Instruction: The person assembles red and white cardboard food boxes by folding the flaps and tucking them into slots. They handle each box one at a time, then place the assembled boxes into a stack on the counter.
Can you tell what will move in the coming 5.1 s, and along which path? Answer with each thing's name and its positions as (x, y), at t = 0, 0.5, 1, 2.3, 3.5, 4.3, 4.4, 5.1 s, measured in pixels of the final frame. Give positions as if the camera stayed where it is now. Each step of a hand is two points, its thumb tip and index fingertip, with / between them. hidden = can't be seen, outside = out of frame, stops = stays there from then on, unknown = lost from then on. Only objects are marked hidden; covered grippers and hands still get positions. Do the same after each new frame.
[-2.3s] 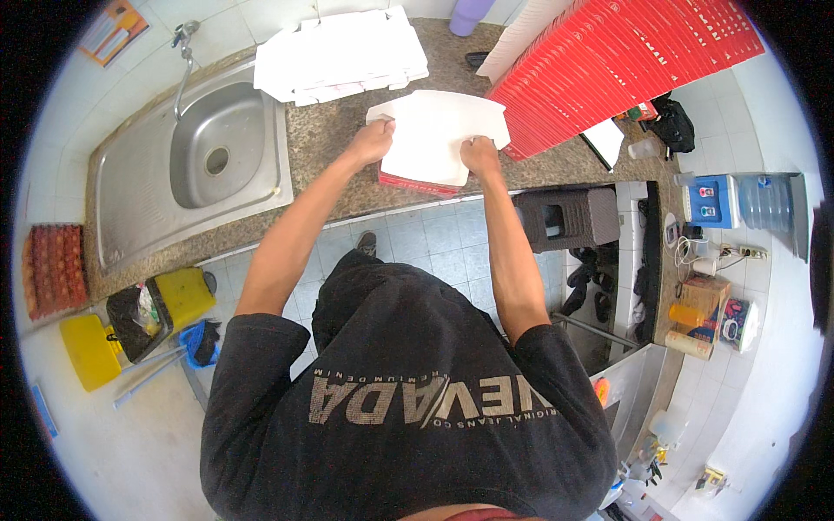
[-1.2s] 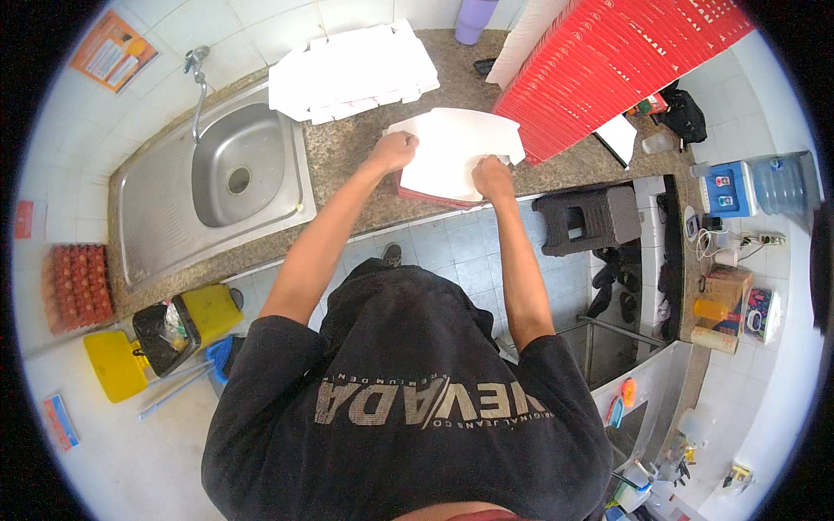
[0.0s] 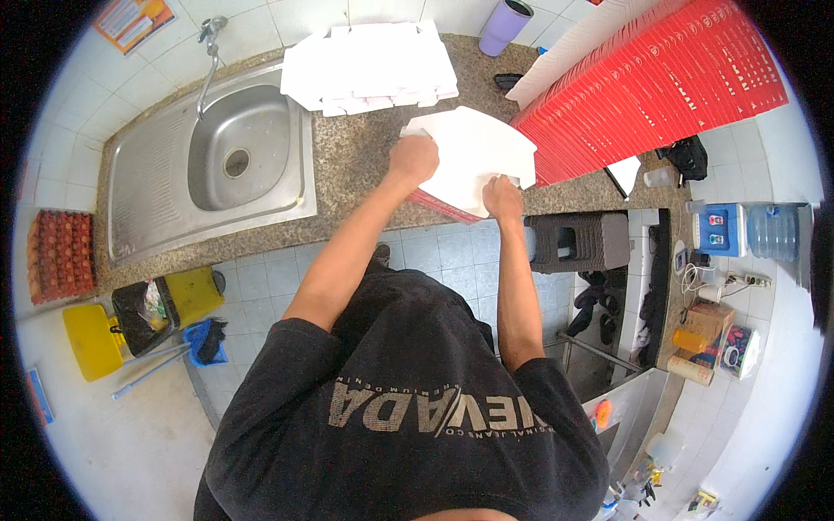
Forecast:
red and white cardboard food box: (370, 64) (370, 64) (370, 64) (351, 61) outside (366, 323) (331, 351) (366, 345)
left hand: (436, 145)/(423, 157) (428, 145)/(414, 160) (426, 151)/(415, 171) (370, 247)/(374, 267) (401, 118)/(381, 100) (254, 314)/(255, 271) (305, 390)/(331, 344) (378, 336)/(371, 337)
right hand: (492, 180)/(497, 186) (490, 180)/(493, 190) (486, 184)/(487, 196) (376, 89)/(379, 78) outside (359, 366)/(357, 356) (332, 362)/(332, 354) (418, 383)/(425, 381)

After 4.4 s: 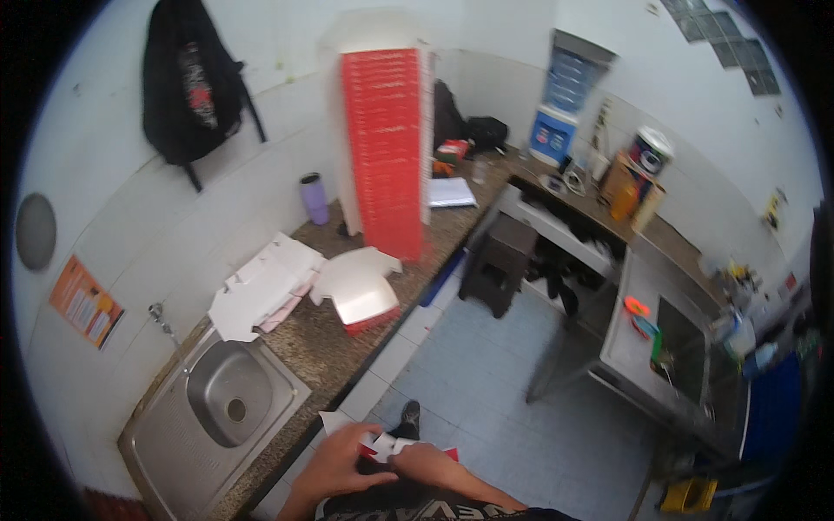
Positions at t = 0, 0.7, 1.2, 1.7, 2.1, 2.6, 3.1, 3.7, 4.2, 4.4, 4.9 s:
red and white cardboard food box: (380, 445) (400, 426) (344, 358) (382, 365) (443, 343) (483, 361) (488, 366) (493, 365) (501, 361) (492, 331) (458, 352)
left hand: (381, 476)/(369, 431) (410, 422)/(409, 429) (358, 385)/(364, 375) (379, 387)/(375, 360) (422, 354)/(418, 346) (471, 377)/(471, 368) (479, 378)/(473, 366) (479, 373)/(478, 363) (487, 379)/(488, 365) (490, 392)/(479, 354) (411, 380)/(419, 371)
right hand: (401, 468)/(398, 465) (458, 418)/(464, 415) (366, 362)/(365, 352) (406, 380)/(399, 380) (473, 365)/(470, 365) (490, 377)/(486, 376) (497, 382)/(494, 379) (500, 381)/(497, 379) (505, 375)/(503, 370) (494, 369)/(496, 360) (526, 331)/(521, 329)

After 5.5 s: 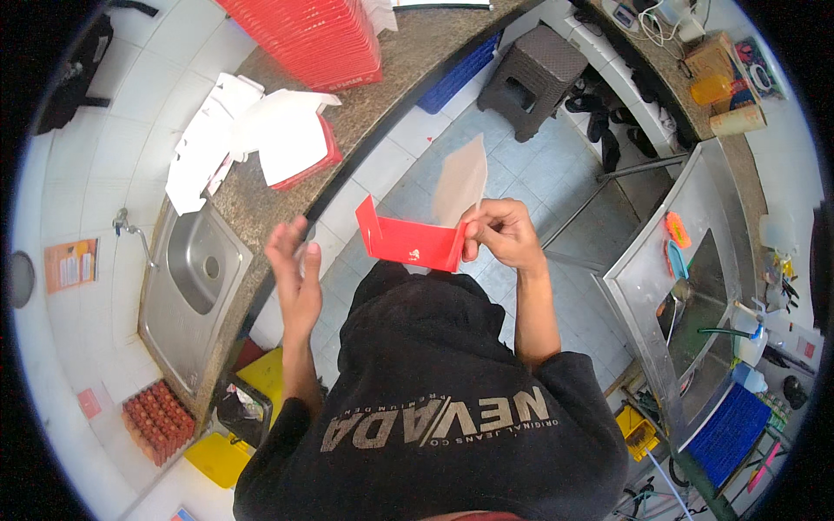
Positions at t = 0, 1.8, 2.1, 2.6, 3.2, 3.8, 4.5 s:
red and white cardboard food box: (420, 234) (413, 276) (418, 287) (421, 274) (412, 211) (409, 220) (301, 147)
left hand: (319, 247)/(295, 222) (366, 286)/(372, 276) (415, 324)/(404, 312) (414, 296)/(404, 287) (468, 293)/(462, 275) (405, 296)/(340, 234) (262, 171)/(262, 159)
right hand: (465, 227)/(459, 229) (426, 294)/(442, 286) (429, 298)/(449, 291) (433, 298)/(450, 292) (441, 288)/(455, 228) (452, 278)/(455, 214) (335, 130)/(345, 107)

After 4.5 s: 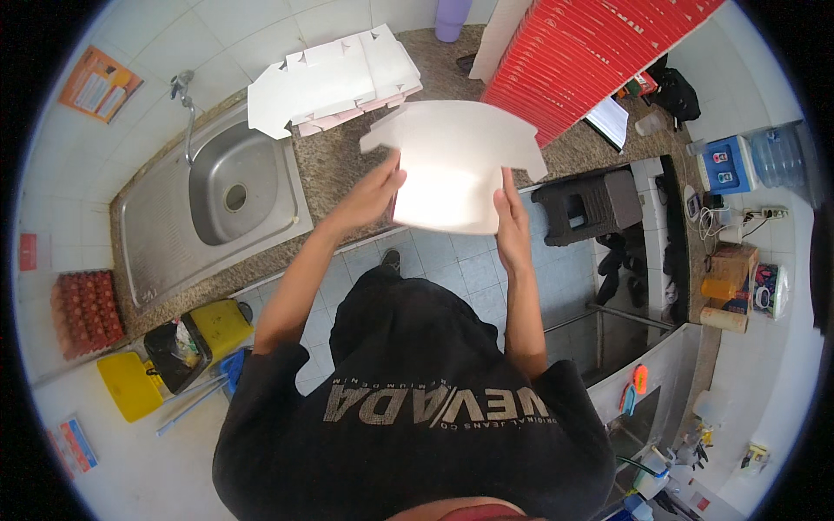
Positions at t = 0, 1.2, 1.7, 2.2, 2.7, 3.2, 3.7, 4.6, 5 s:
red and white cardboard food box: (450, 176) (439, 152) (442, 151) (438, 155) (439, 153) (439, 158) (431, 153) stops
left hand: (401, 169)/(393, 150) (406, 144)/(408, 136) (406, 136)/(408, 142) (409, 135)/(402, 149) (405, 142)/(396, 145) (403, 143)/(398, 142) (392, 139)/(386, 144) (343, 156)/(338, 150) (366, 125)/(347, 103)
right hand: (496, 191)/(503, 171) (478, 161)/(478, 152) (481, 152)/(477, 154) (476, 168)/(481, 173) (476, 171)/(478, 174) (474, 174)/(476, 178) (465, 165)/(470, 172) (351, 100)/(352, 97) (340, 87)/(342, 85)

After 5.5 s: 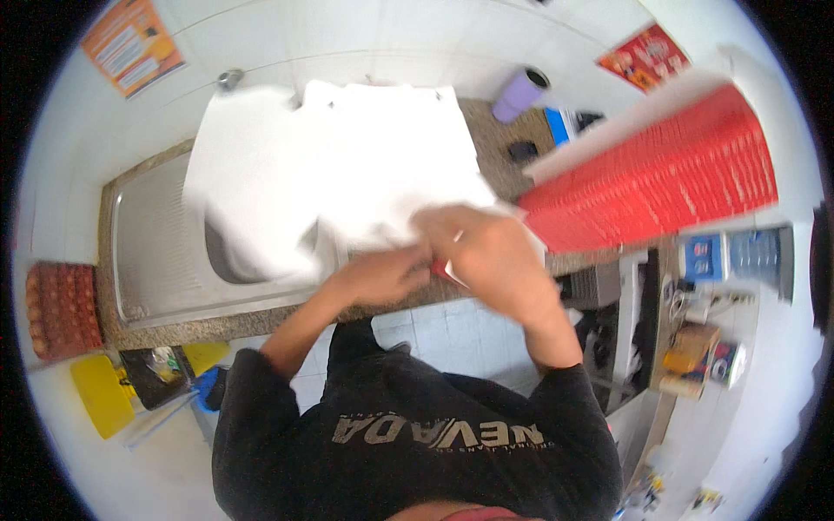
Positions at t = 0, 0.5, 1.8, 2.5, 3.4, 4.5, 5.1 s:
red and white cardboard food box: (339, 176) (418, 405) (486, 405) (498, 415) (496, 424) (487, 378) (489, 412)
left hand: (424, 281)/(423, 263) (395, 420)/(397, 394) (484, 402)/(494, 393) (483, 422)/(487, 410) (484, 415)/(494, 409) (429, 373)/(451, 363) (483, 413)/(498, 381)
right hand: (445, 244)/(422, 219) (415, 428)/(414, 406) (486, 404)/(487, 395) (492, 418)/(492, 413) (495, 430)/(496, 425) (523, 398)/(518, 388) (504, 415)/(497, 416)

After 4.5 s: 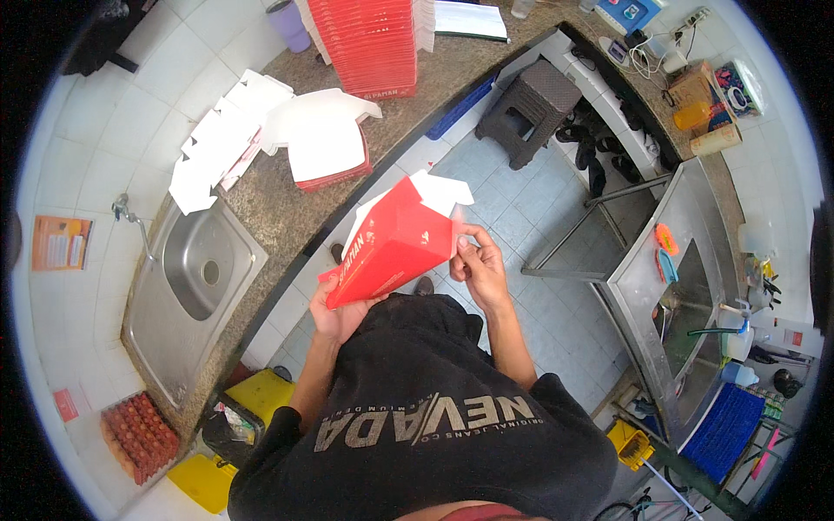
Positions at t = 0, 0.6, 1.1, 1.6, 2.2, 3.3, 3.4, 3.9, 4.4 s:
red and white cardboard food box: (395, 242) (397, 274) (392, 305) (402, 290) (400, 277) (410, 251) (399, 219) (396, 240) (334, 179)
left hand: (327, 274)/(360, 253) (361, 275)/(344, 230) (391, 304)/(401, 301) (388, 295)/(400, 289) (353, 273)/(360, 241) (411, 283)/(393, 259) (421, 280)/(405, 256) (379, 306)/(330, 216) (331, 250)/(267, 190)
right hand: (463, 238)/(451, 231) (428, 268)/(425, 274) (427, 306)/(424, 308) (420, 303)/(417, 294) (415, 276)/(433, 283) (430, 283)/(434, 256) (425, 301)/(429, 239) (434, 307)/(454, 247) (401, 181)/(403, 151)

